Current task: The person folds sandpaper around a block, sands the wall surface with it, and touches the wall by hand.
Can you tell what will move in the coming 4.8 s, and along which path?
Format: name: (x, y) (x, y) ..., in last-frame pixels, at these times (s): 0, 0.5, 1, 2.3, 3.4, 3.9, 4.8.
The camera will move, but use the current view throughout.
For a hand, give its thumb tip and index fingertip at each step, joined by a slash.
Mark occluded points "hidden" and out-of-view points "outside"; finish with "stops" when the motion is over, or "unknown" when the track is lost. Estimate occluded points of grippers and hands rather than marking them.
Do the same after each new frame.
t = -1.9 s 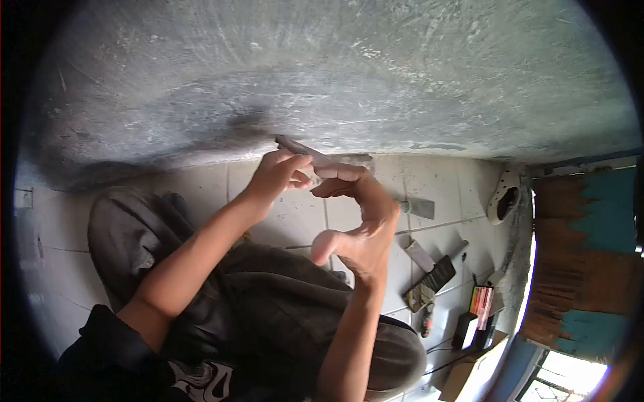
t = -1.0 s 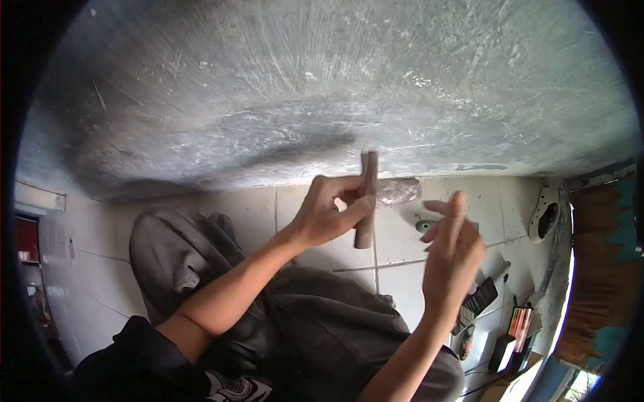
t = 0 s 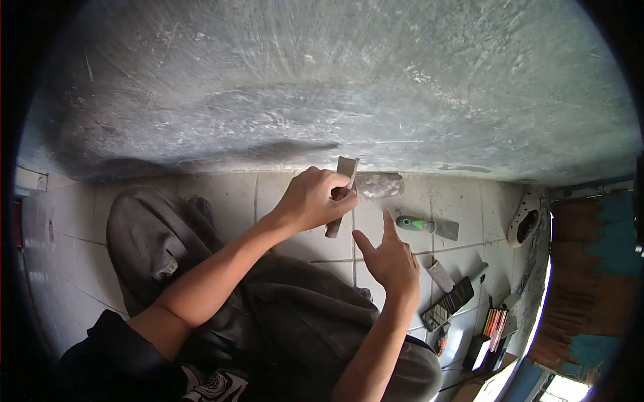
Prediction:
folded brown sandpaper: (341, 195) (348, 205) (353, 207) (351, 217) (362, 214) (362, 214) (338, 174)
left hand: (351, 198)/(331, 204) (356, 212)/(343, 223) (362, 208)/(348, 219) (356, 203)/(358, 215) (371, 210)/(371, 197) (367, 208)/(368, 199) (306, 160)/(318, 161)
right hand: (357, 236)/(392, 215) (354, 231)/(385, 202) (543, 248)/(585, 268) (380, 200)/(387, 188) (368, 210)/(375, 206) (368, 211)/(375, 204) (370, 205)/(384, 193)

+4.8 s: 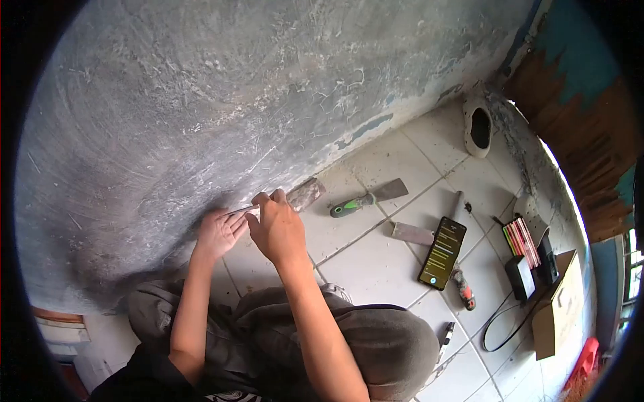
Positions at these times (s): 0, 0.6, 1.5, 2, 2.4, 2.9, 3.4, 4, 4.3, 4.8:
folded brown sandpaper: (240, 210) (240, 210) (233, 210) (236, 210) (220, 204) (219, 207) (225, 210) (224, 210) (231, 206) (233, 209)
left hand: (226, 214)/(238, 210) (230, 214)/(242, 210) (226, 209)/(227, 213) (227, 212)/(235, 211) (213, 205)/(220, 203) (210, 207)/(214, 209) (208, 211)/(233, 204) (202, 206)/(236, 202) (204, 204)/(240, 200) (211, 209)/(238, 205)
right hand: (251, 216)/(260, 202) (254, 221)/(261, 208) (254, 231)/(259, 214) (255, 232)/(260, 215) (260, 238)/(264, 221) (256, 243)/(261, 225) (252, 245)/(260, 228) (256, 241)/(266, 226) (257, 248)/(264, 228) (253, 246)/(260, 226)

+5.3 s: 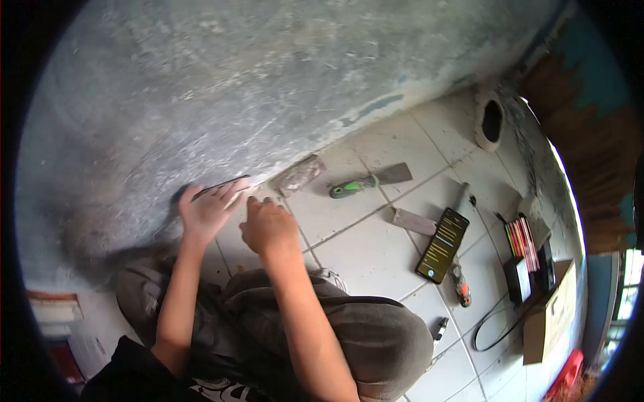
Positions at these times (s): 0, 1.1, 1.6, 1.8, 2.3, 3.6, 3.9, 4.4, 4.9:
folded brown sandpaper: (220, 186) (234, 185) (220, 181) (220, 180) (219, 179) (223, 184) (251, 197) (259, 196) (259, 190)
left hand: (201, 186)/(237, 182) (218, 182)/(242, 177) (199, 177)/(233, 174) (200, 178)/(233, 175) (212, 185)/(210, 191) (220, 183)/(234, 183) (245, 194)/(252, 200) (260, 205)/(275, 206) (256, 201)/(262, 188)
right hand: (243, 224)/(254, 207) (246, 222)/(256, 206) (244, 224)/(255, 212) (245, 224)/(256, 210) (244, 224)/(253, 205) (248, 230)/(256, 213) (241, 184)/(253, 177) (249, 195)/(262, 178) (255, 192)/(265, 181)

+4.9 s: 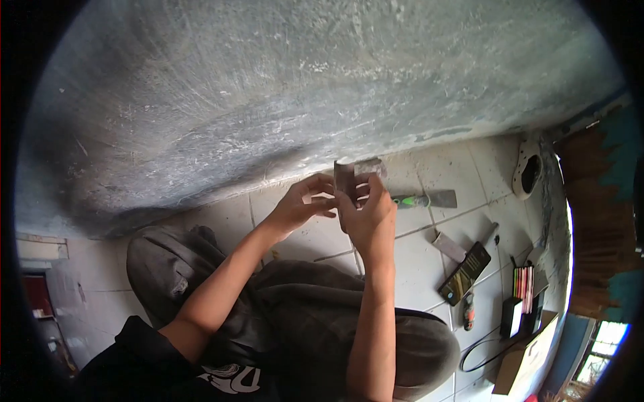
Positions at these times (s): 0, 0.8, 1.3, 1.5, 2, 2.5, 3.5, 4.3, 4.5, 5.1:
folded brown sandpaper: (345, 191) (327, 200) (327, 189) (331, 194) (320, 203) (317, 208) (321, 221) (325, 217) (323, 222) (320, 213)
left hand: (339, 202)/(341, 187) (312, 170)/(327, 175) (320, 173)/(326, 170) (319, 172)/(321, 172) (315, 170)/(316, 183) (316, 172)/(321, 179) (325, 178)/(327, 195) (327, 180)/(328, 188) (322, 181)/(328, 190) (320, 181)/(326, 181)
right hand: (343, 194)/(355, 185) (353, 190)/(347, 182) (326, 182)/(341, 165) (325, 184)/(340, 172) (334, 190)/(341, 189) (334, 186)/(341, 194) (341, 195)/(342, 192) (347, 191)/(350, 186) (342, 194)/(342, 190) (333, 184)/(340, 184)

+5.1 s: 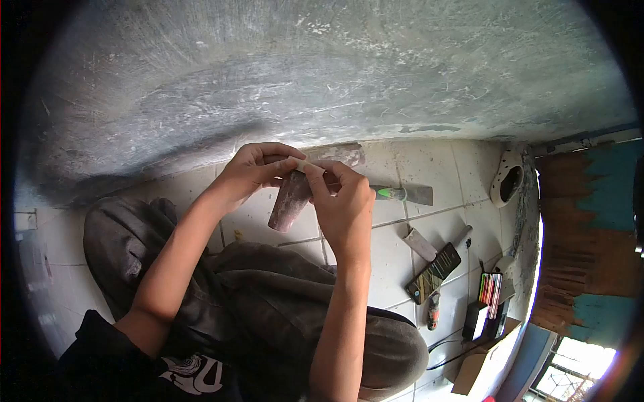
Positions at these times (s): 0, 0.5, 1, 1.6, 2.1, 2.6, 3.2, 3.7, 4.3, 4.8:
folded brown sandpaper: (292, 196) (291, 203) (292, 205) (300, 192) (306, 181) (305, 178) (310, 177) (302, 186) (305, 183) (306, 175)
left hand: (295, 161)/(302, 160) (295, 165)/(301, 168) (300, 175)/(302, 173) (299, 170)/(305, 168) (296, 168)/(299, 161) (297, 163)/(304, 167) (299, 173)/(304, 167) (299, 157)/(305, 187) (298, 160)/(297, 174) (301, 163)/(309, 177)
right hand: (310, 165)/(317, 166) (311, 174)/(316, 167) (311, 184)/(314, 171) (316, 177)/(319, 175) (317, 171)/(321, 168) (318, 171)/(322, 168) (317, 172)/(321, 167) (313, 173)/(316, 168) (304, 182)/(312, 174) (318, 171)/(330, 154)

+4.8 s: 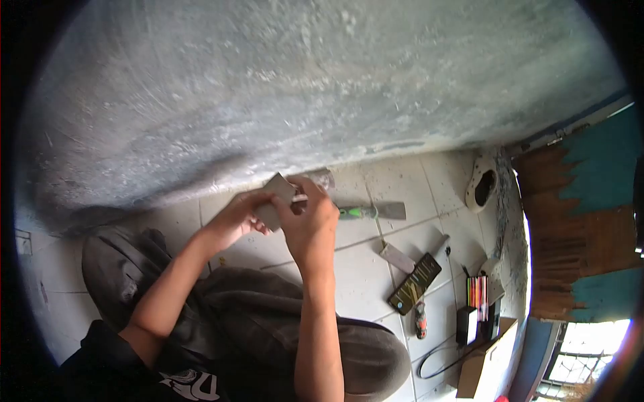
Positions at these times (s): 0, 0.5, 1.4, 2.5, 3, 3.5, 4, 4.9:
folded brown sandpaper: (274, 201) (289, 200) (250, 255) (249, 268) (246, 256) (254, 252) (279, 191) (279, 158)
left hand: (269, 191)/(278, 203) (273, 208)/(277, 209) (241, 241)/(246, 232) (247, 269)/(255, 243) (246, 257)/(252, 240) (250, 257)/(253, 238) (232, 210)/(240, 180) (261, 195)/(263, 189)
right hand: (282, 197)/(292, 181) (306, 190)/(307, 183) (258, 261)/(263, 254) (247, 269)/(253, 253) (245, 269)/(259, 247) (256, 265)/(264, 254) (286, 163)/(294, 175) (253, 159)/(254, 153)

